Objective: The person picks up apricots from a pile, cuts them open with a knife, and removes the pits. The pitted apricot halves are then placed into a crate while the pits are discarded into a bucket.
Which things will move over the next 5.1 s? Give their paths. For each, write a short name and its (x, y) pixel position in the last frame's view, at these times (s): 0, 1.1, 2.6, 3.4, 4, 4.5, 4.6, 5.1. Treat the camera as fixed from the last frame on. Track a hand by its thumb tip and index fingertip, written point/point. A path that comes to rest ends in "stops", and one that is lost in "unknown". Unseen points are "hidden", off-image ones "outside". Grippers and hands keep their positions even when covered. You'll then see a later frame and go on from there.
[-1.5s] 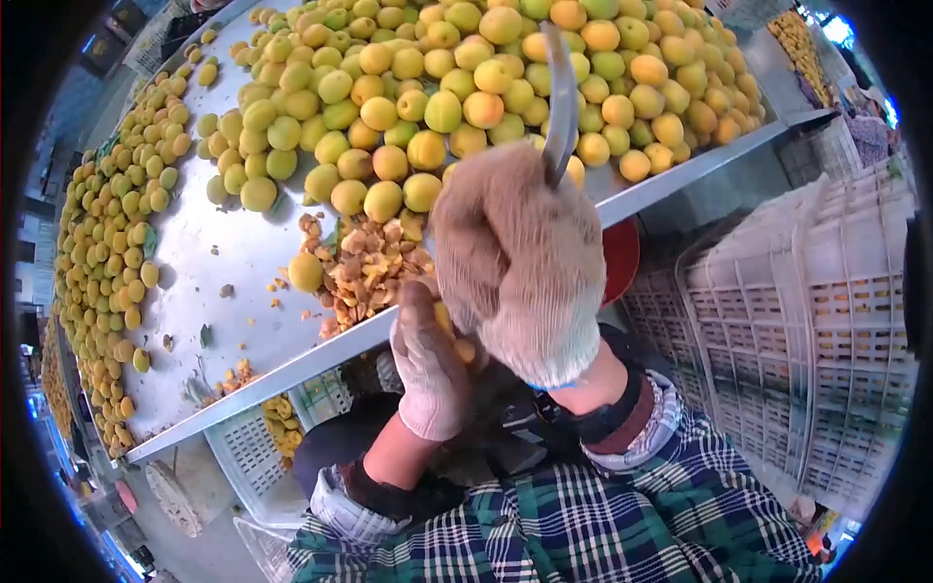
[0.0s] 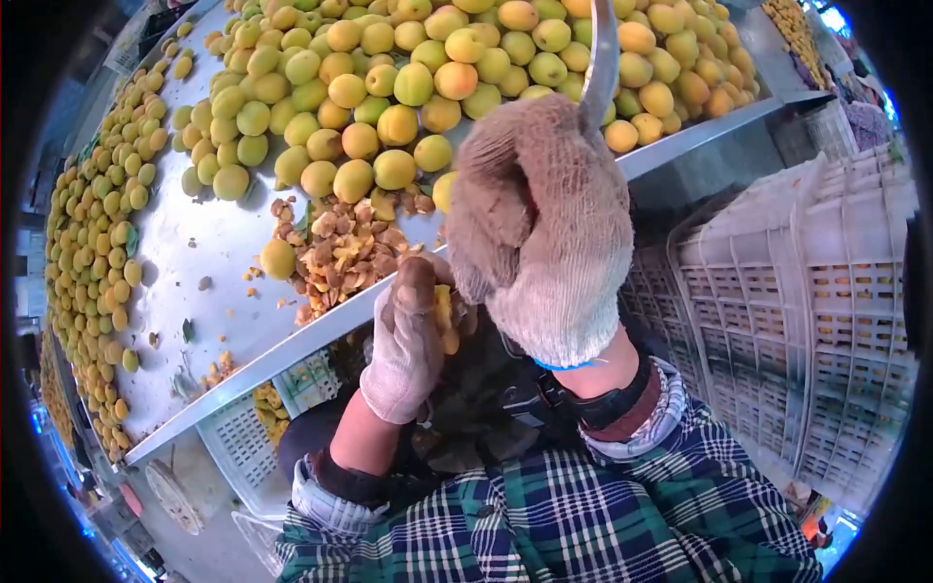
red-handled knife with curved blade and scoop end: (592, 117) (382, 233) (488, 178) (520, 196) (552, 171) (605, 156) (604, 156) (580, 138)
yellow apricot half: (445, 319) (472, 366) (397, 365) (232, 294) hidden hidden hidden hidden
left hand: (413, 268)/(454, 285) (483, 332)/(491, 309) (432, 302)/(464, 302) (194, 264)/(231, 259) (194, 445)/(189, 443) (235, 344)/(214, 323) (256, 324)/(233, 302) (274, 279)/(279, 262)
right hand: (549, 106)/(490, 168) (408, 257)/(388, 278) (465, 153)/(440, 241) (524, 113)/(487, 130) (570, 91)/(532, 90) (615, 94)/(595, 96) (619, 92)/(591, 91) (594, 77)/(568, 81)

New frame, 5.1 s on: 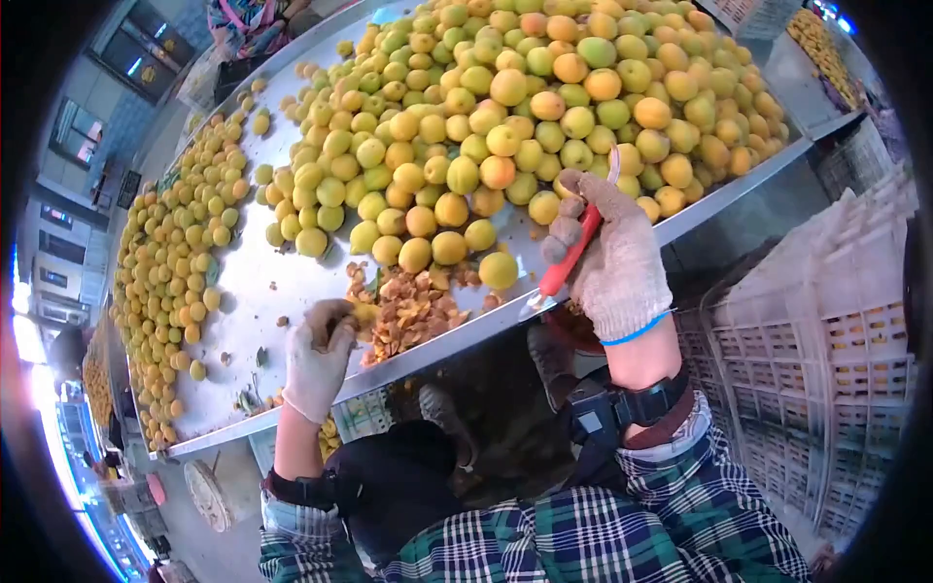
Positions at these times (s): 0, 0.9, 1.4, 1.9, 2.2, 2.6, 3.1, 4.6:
red-handled knife with curved blade and scoop end: (583, 230) (626, 187) (548, 192) (427, 285) (391, 296) (377, 312) (388, 325) (372, 334)
yellow-orange apricot with pit: (450, 210) (463, 206) (493, 240) (394, 299) (370, 314) (359, 329) (369, 340) (326, 332)
left hand: (346, 328)/(352, 315) (460, 235)/(449, 194) (491, 262)/(474, 229) (381, 297)/(399, 257) (355, 302)/(391, 279) (364, 320)/(367, 298) (346, 322)/(374, 314) (309, 324)/(344, 294)
right hand: (591, 178)/(574, 181) (615, 174)/(601, 160) (541, 206)/(528, 182) (434, 312)/(435, 256) (398, 327)/(401, 263) (383, 340)/(390, 278) (390, 353)/(402, 298) (371, 358)/(387, 296)

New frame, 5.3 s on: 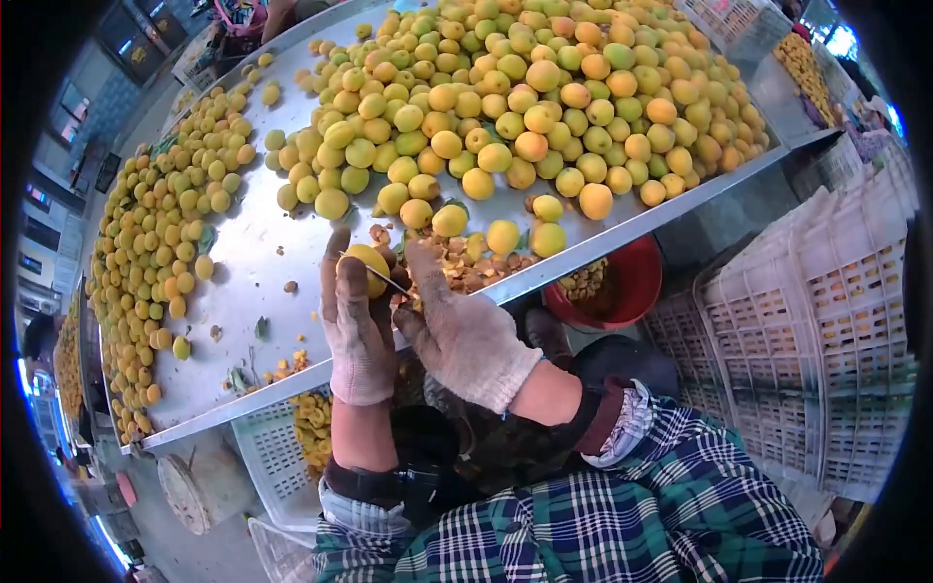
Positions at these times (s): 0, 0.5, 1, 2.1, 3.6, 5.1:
red-handled knife with curved blade and scoop end: (402, 290) (405, 291) (405, 284) (445, 298) (445, 291) (462, 296)
yellow-orange apricot with pit: (364, 271) (383, 274) (396, 273) (437, 286) (437, 270) (469, 290)
left hand: (331, 260)/(376, 244) (362, 261)/(388, 244) (396, 266)/(389, 240) (473, 301)/(430, 259) (417, 248)/(436, 244) (481, 281)/(468, 267)
right hand: (405, 317)/(427, 243) (410, 315)/(430, 242) (424, 322)/(428, 247) (441, 309)/(447, 288) (463, 303)/(468, 276) (488, 324)/(489, 323)

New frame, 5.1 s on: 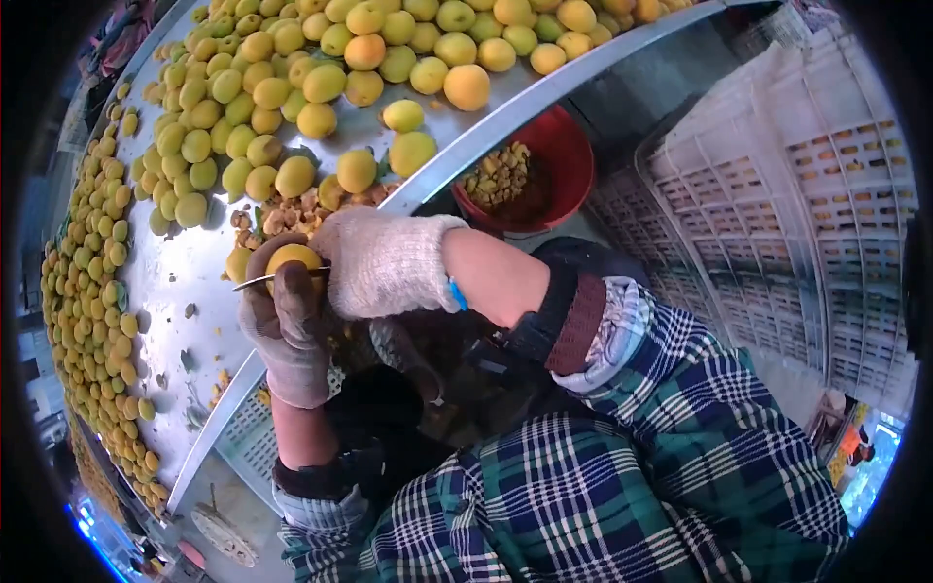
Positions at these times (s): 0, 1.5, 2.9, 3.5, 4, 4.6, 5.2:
red-handled knife with curved blade and scoop end: (309, 271) (282, 301) (312, 249) (286, 249) (281, 288) (313, 199) (419, 17)
yellow-orange apricot with pit: (294, 271) (277, 285) (221, 272) (260, 279) (271, 269) (244, 264) (327, 254)
hollow yellow apricot half: hidden hidden (310, 227) (280, 253) (329, 210) stops
left hand: (290, 261)/(296, 237) (305, 280)/(287, 260) (160, 263)/(215, 207) (195, 251)/(265, 223) (226, 253)/(263, 230) (191, 256)/(239, 228) (283, 239)/(326, 198)
right hand: (348, 294)/(356, 289) (322, 285)/(320, 260) (314, 259)/(316, 223) (271, 263)/(247, 216) (282, 285)/(271, 264) (286, 207)/(284, 183) (356, 4)/(341, 42)

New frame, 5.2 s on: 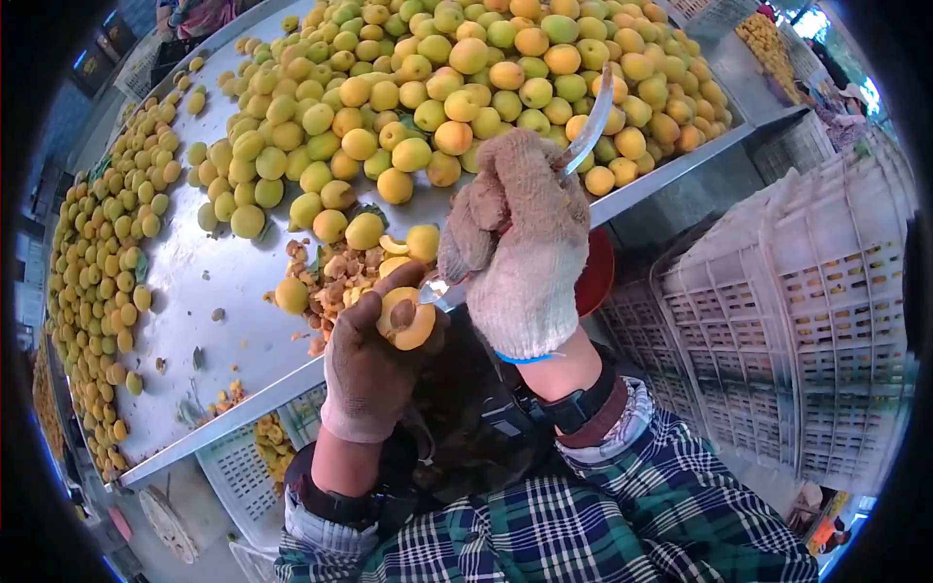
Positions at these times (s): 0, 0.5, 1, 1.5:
red-handled knife with curved blade and scoop end: (557, 172) (559, 189) (543, 188) (512, 192)
yellow-orange apricot with pit: (405, 318) (405, 330) (414, 341) (429, 355)
left hand: (369, 294)/(414, 270) (358, 280)/(416, 294) (433, 324)/(412, 307) (433, 325)/(426, 301)
right hand: (515, 141)/(493, 165) (506, 157)/(475, 222) (512, 160)/(467, 228) (445, 234)/(435, 246)

